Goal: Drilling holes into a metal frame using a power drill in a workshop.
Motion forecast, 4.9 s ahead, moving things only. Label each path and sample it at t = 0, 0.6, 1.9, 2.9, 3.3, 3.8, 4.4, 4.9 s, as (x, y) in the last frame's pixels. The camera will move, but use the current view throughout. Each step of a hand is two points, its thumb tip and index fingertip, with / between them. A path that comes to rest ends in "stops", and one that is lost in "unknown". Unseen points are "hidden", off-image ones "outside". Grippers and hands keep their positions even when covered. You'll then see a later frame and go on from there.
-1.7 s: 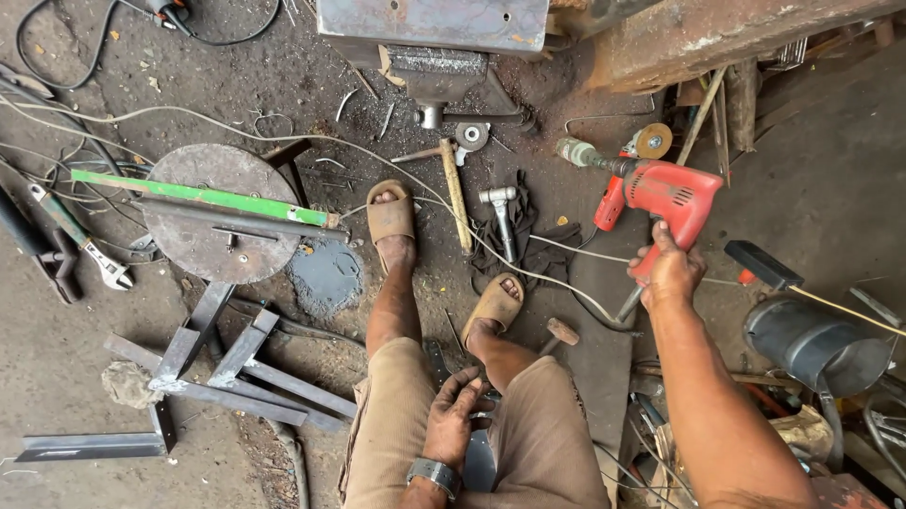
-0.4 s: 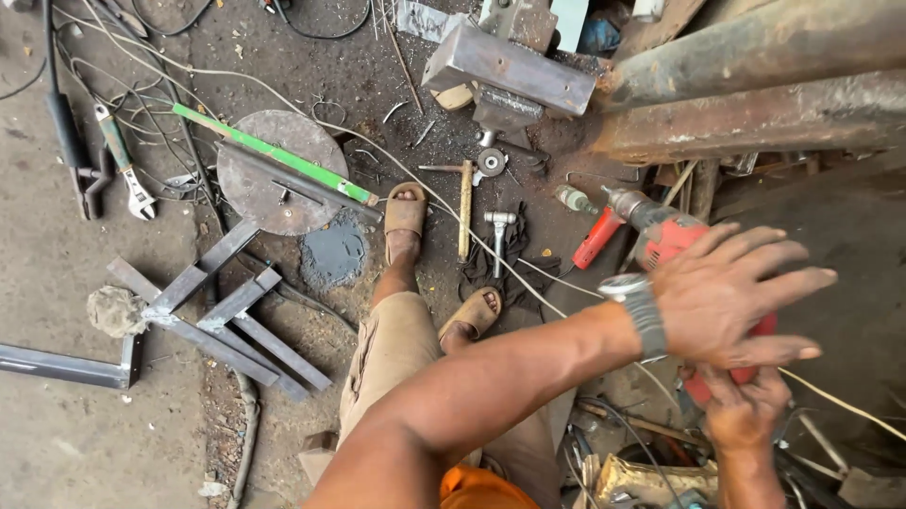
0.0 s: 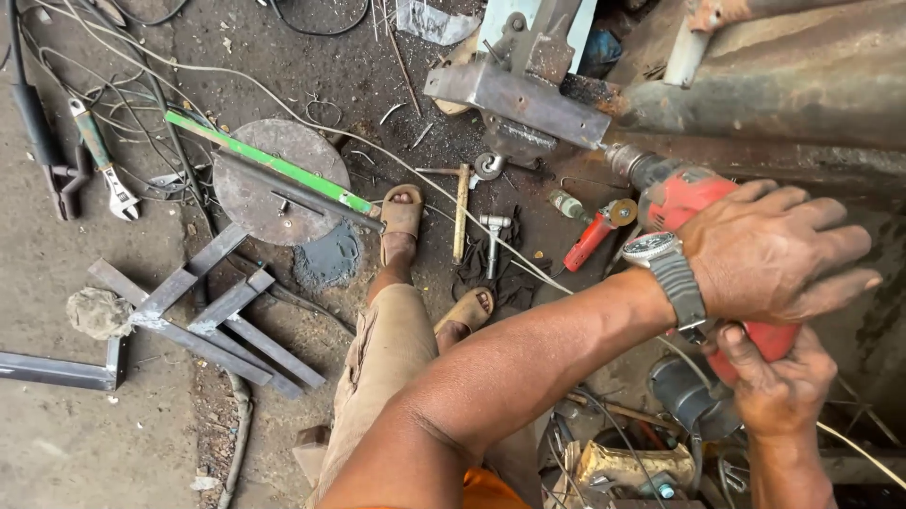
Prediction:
red corded power drill: (701, 215) (688, 179) (675, 149) (668, 145) stops
left hand: (871, 287)/(851, 245) (850, 213)/(826, 195) (820, 128)/(789, 145) (803, 104)/(767, 134) stops
right hand: (730, 328)/(735, 320) (722, 291)/(732, 292) (759, 261)/(759, 234) (774, 267)/(771, 226) (775, 246)/(763, 214) (757, 254)/(767, 225) (750, 249)/(763, 221) (760, 249)/(766, 218)

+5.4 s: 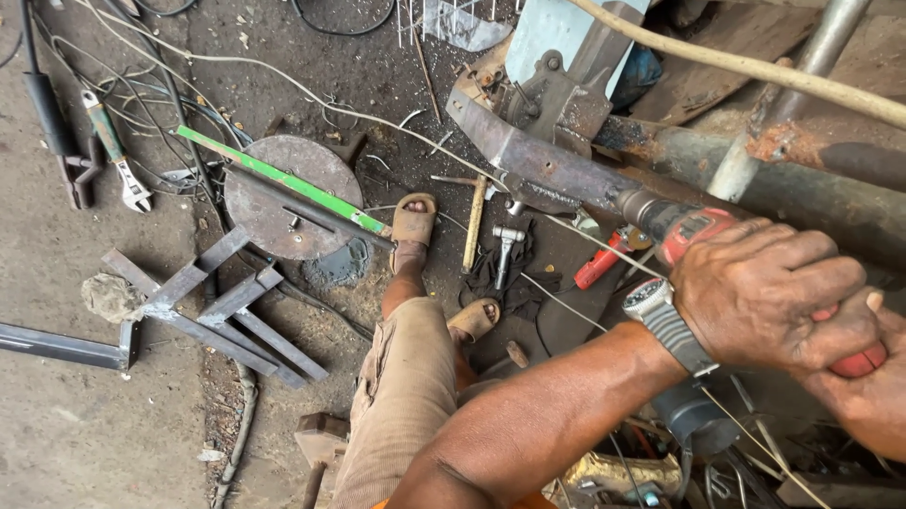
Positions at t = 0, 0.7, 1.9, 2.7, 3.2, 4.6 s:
red corded power drill: (705, 236) (704, 237) (662, 323) (649, 297) (639, 289) (706, 271)
left hand: (875, 295)/(835, 291) (871, 293)/(834, 291) (518, 395)/(516, 385) (515, 396)/(515, 389) (515, 392)/(514, 385) (864, 378)/(835, 339)
right hand: (785, 353)/(792, 324) (776, 354)/(782, 325) (650, 338)/(654, 344) (637, 311)/(641, 316) (626, 303)/(631, 304) (737, 377)/(723, 375)

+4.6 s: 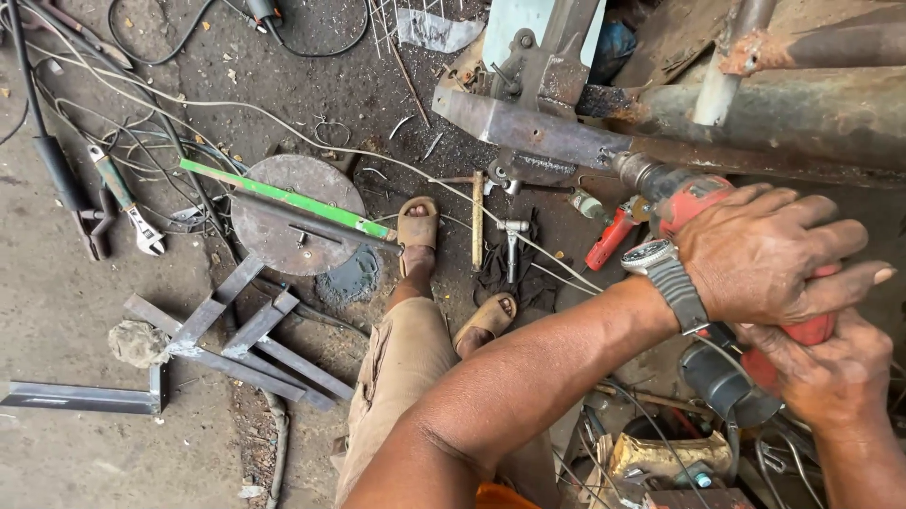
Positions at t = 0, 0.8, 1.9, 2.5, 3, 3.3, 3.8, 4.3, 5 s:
red corded power drill: (705, 209) (694, 171) (694, 163) (697, 167) (696, 171) stops
left hand: (879, 275)/(845, 247) (855, 187)/(820, 194) (861, 160)/(823, 179) (870, 170)/(833, 181) (868, 185)/(831, 190) (867, 183)/(833, 189) (873, 179)/(844, 188) (877, 195)/(843, 188) (866, 197)/(828, 197)
right hand: (757, 314)/(742, 314) (778, 281)/(798, 246) (793, 271)/(798, 223) (798, 272)/(802, 238) (791, 282)/(796, 236) (792, 283)/(800, 235) (790, 281)/(792, 246) (785, 286)/(807, 239) (780, 286)/(790, 251)

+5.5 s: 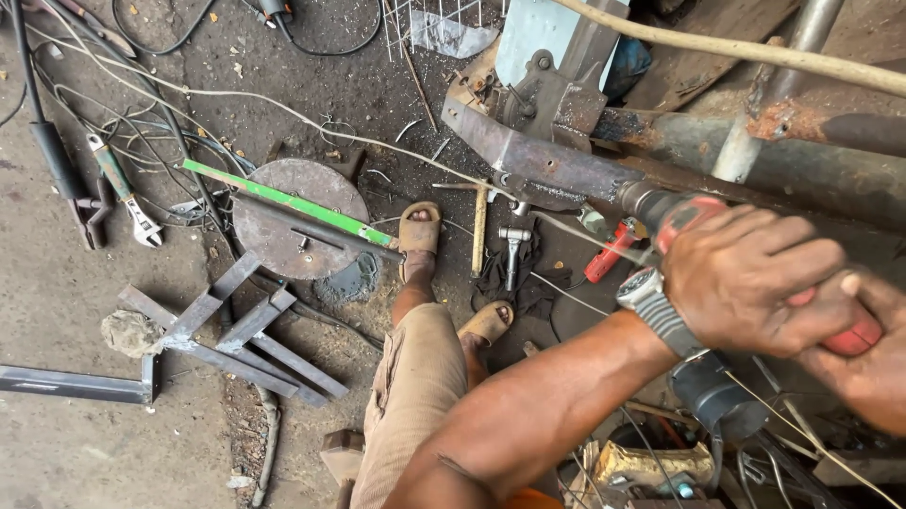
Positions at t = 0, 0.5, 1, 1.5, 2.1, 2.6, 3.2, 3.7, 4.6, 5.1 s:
red corded power drill: (697, 223) (714, 241) (718, 254) (709, 238) (709, 239) (698, 232) (701, 226) (765, 360) (663, 296) (655, 290)
left hand: (869, 283)/(832, 275) (870, 297)/(849, 283) outside/(877, 331) (892, 323)/(871, 290) (889, 323)/(872, 294) (867, 293)/(842, 282) (862, 290)/(831, 283) (762, 409)/(774, 382) (528, 394)/(528, 404) (526, 391)/(528, 401)
right hand: (808, 335)/(803, 316) (792, 372)/(752, 343) (804, 399)/(786, 376) (770, 353)/(815, 303) (763, 350)/(797, 308) (762, 345)/(801, 304) (775, 360)/(746, 334) (753, 421)/(746, 399) (651, 313)/(655, 314) (642, 305)/(652, 306)

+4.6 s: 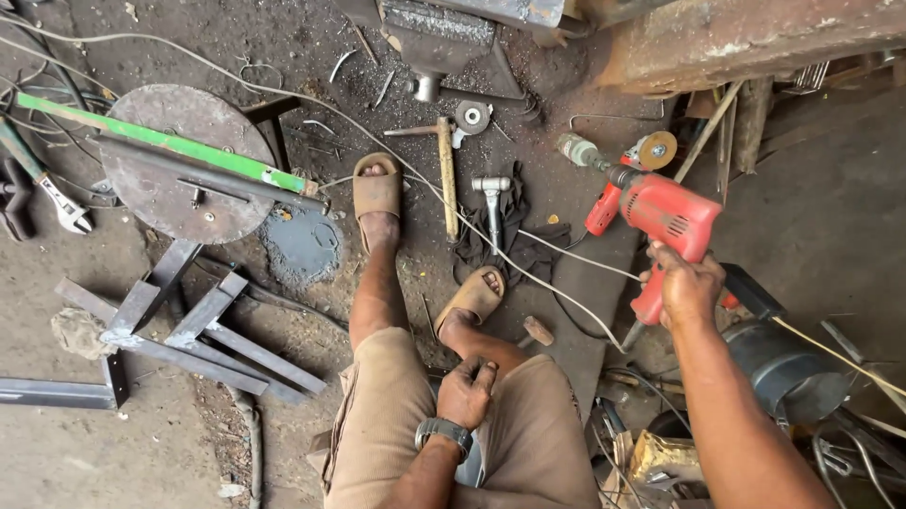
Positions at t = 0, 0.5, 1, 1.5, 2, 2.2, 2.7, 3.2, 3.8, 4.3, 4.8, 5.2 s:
red corded power drill: (668, 218) (659, 214) (651, 210) (718, 287) (617, 52) (588, 8) outside outside outside outside outside outside
left hand: (492, 365)/(494, 379) (489, 362)/(494, 375) (490, 358)/(495, 371) (688, 407)/(692, 319) unknown
right hand: (654, 244)/(660, 246) (643, 237)/(657, 237) (639, 234)/(654, 238) (725, 336)/(740, 327) (775, 271)/(769, 264) (746, 237)/(757, 231) (730, 190)/(684, 181) (772, 133)/(815, 36) (734, 42)/outside (736, 14)/outside (723, 3)/outside outside

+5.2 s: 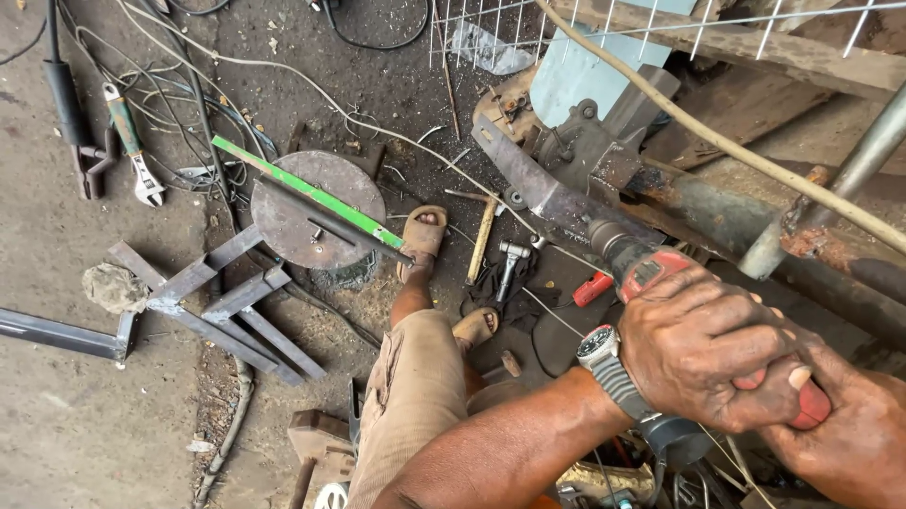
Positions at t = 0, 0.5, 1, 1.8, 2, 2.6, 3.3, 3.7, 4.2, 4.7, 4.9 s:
red corded power drill: (662, 277) (664, 276) (666, 274) (684, 351) (690, 408) (651, 340) (641, 321) (658, 357) (682, 367) (676, 316) (676, 311)
left hand: (809, 371)/(775, 348) (818, 368)/(772, 347) (820, 364)/(774, 345) outside/(824, 449) (590, 451)/(589, 423) (506, 425)/(506, 423) (511, 416)/(511, 415) (534, 423)/(533, 411) outside/(793, 436) (811, 437)/(803, 361) (815, 436)/(801, 362)
right hand: (758, 380)/(761, 317) (755, 387)/(762, 326) (750, 388)/(761, 326) (719, 462)/(728, 444) (671, 437)/(677, 434) (638, 351)/(638, 355) (630, 330)/(630, 333) (645, 371)/(648, 375) (703, 446)/(699, 432) (706, 407)/(733, 379) (701, 410)/(700, 403)

